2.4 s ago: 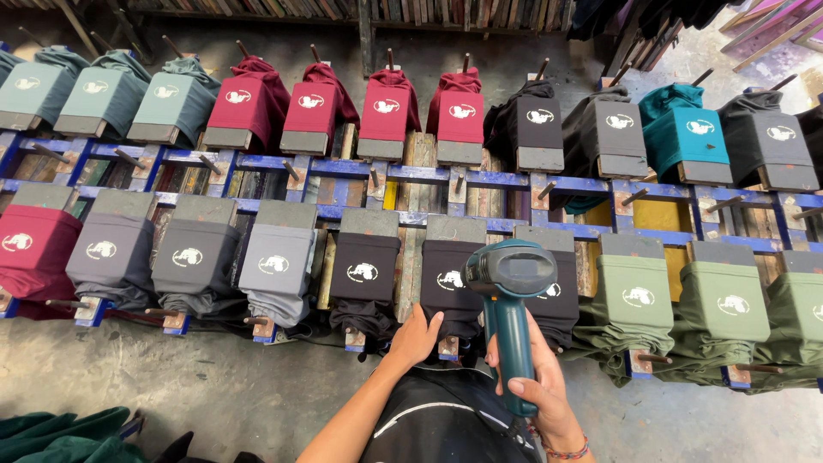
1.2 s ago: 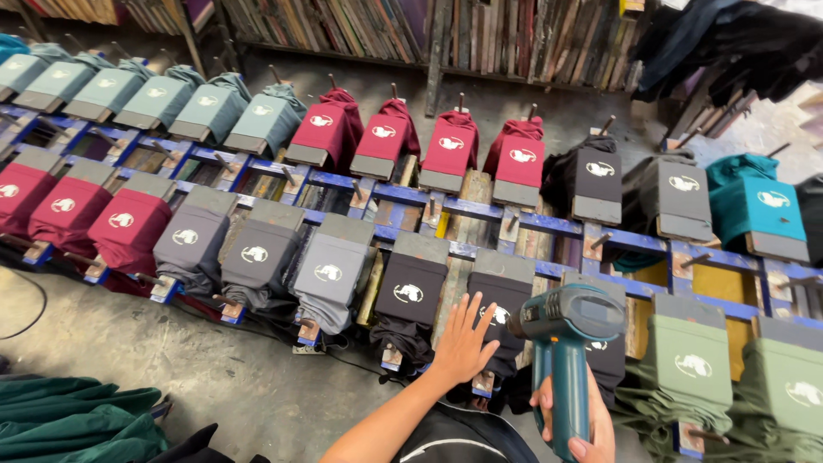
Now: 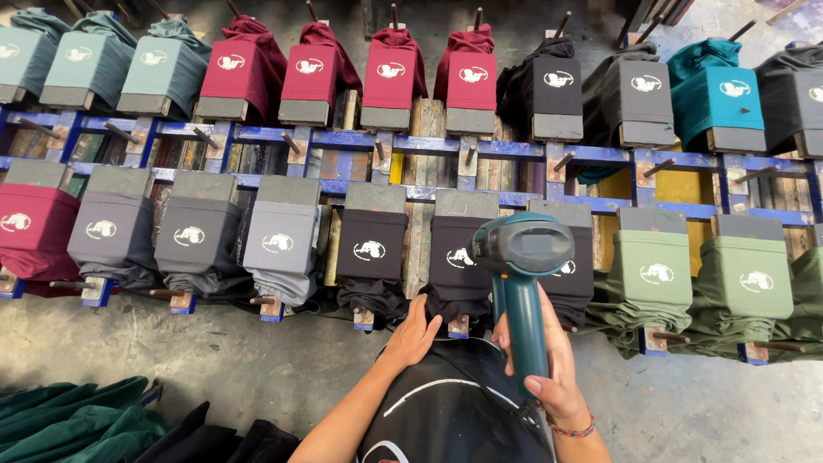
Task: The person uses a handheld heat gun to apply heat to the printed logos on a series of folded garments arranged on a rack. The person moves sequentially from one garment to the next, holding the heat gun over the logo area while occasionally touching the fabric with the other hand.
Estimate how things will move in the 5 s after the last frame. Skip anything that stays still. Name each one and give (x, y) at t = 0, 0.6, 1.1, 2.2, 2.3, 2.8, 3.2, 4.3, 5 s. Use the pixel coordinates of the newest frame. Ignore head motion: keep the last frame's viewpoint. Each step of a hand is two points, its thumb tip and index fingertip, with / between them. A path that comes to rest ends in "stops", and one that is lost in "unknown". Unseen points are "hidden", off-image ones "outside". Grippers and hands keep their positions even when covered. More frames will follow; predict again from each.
teal heat gun: (519, 280) (557, 265) (705, 282) (782, 294) (775, 289) (758, 282) (750, 280) (743, 288) (734, 293)
left hand: (439, 316)/(426, 295) (427, 360)/(427, 355) (419, 356)/(416, 351) (573, 285)/(561, 280) (579, 287)/(568, 256) (585, 293)/(576, 257) (584, 294)/(573, 258) (568, 296)/(516, 289) (569, 296)/(515, 288)
right hand: (530, 374)/(527, 278) (566, 363)/(557, 272) (727, 384)/(697, 287) outside/(761, 288) outside/(757, 285) (810, 377)/(744, 279) (797, 375)/(737, 278) (795, 387)/(731, 284) (790, 394)/(727, 290)

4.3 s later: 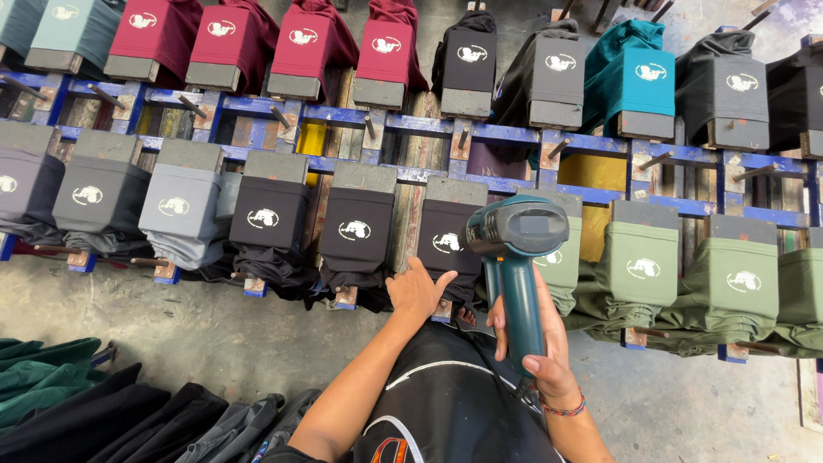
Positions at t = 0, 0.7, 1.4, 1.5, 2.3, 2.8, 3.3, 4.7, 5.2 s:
teal heat gun: (517, 261) (509, 265) (510, 264) (513, 264) (640, 291) (686, 299) (677, 287) (643, 289) (651, 290)
left hand: (454, 274)/(409, 265) (454, 274)/(409, 264) (454, 274)/(408, 261) (454, 273)/(408, 261) (463, 292)/(460, 292) (550, 291)/(555, 252) (544, 297)/(539, 256) (518, 308)/(518, 300) (519, 297)/(539, 257)
right hand: (527, 355)/(522, 258) (522, 361)/(518, 264) (522, 359)/(518, 261) (522, 358)/(516, 260) (631, 381)/(645, 294) (685, 393)/(685, 298) (680, 376)/(681, 288) (640, 373)/(649, 289) (642, 371)/(655, 288)

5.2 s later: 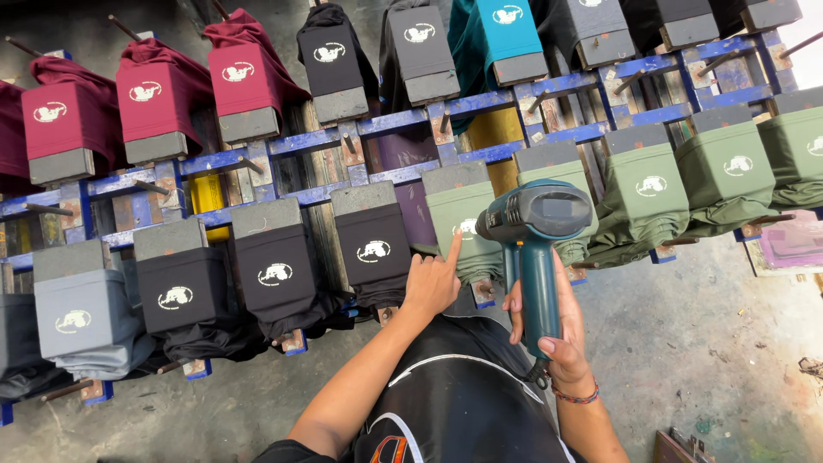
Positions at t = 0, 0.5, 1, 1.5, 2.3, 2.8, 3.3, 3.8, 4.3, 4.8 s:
teal heat gun: (535, 250) (509, 247) (616, 220) (803, 217) (759, 200) (759, 191) (751, 192) (740, 201) (767, 188) (739, 199)
left hand: (454, 277)/(458, 233) (463, 309)/(457, 308) (452, 333)/(450, 327) (646, 301)/(614, 301) (643, 285)/(630, 299) (592, 229)/(578, 196) (588, 237)/(566, 207) (584, 240)/(548, 214) (589, 231)/(572, 200) (582, 256)/(552, 227)
right hand: (542, 337)/(543, 243) (524, 338)/(525, 244) (658, 316)/(621, 216) outside/(793, 210) outside/(750, 196) (822, 271)/(748, 186) (814, 270)/(742, 187) (809, 277)/(732, 195) (818, 269)/(757, 183) (809, 280)/(726, 194)

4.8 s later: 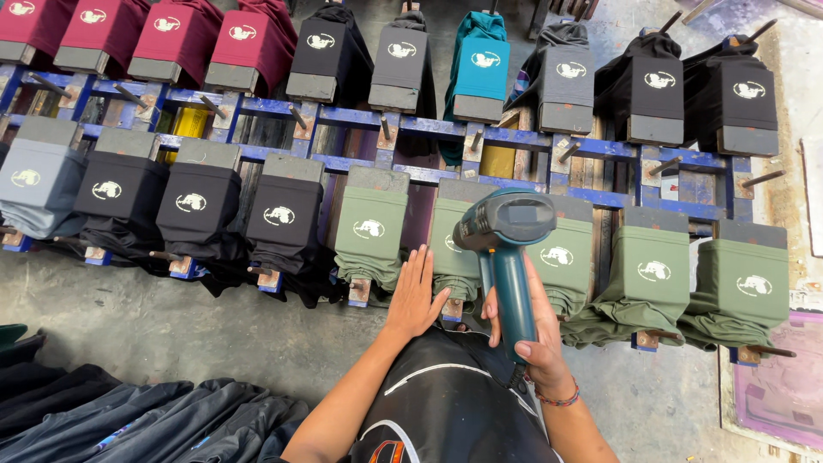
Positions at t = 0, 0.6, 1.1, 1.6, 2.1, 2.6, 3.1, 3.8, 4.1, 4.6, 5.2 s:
teal heat gun: (508, 252) (546, 258) (521, 250) (507, 244) (648, 250) (747, 282) (758, 265) (721, 264) (727, 264) (759, 259) (718, 260)
left hand: (448, 289)/(432, 252) (468, 266)/(462, 232) (449, 292)/(440, 271) (443, 342)/(456, 322) (399, 340)/(393, 333) (540, 360)/(532, 359) (559, 344)/(547, 342) (517, 306)/(520, 309) (567, 279)/(555, 248) (578, 281)/(573, 248) (566, 298)/(553, 262)
right hand: (518, 341)/(517, 250) (549, 347)/(555, 259) (529, 336)/(534, 246) (506, 328)/(522, 244) (646, 341)/(645, 260) outside/(739, 279) outside/(744, 262) (794, 361)/(717, 260) (795, 359)/(726, 260) (807, 349)/(747, 256) (770, 350)/(713, 259)

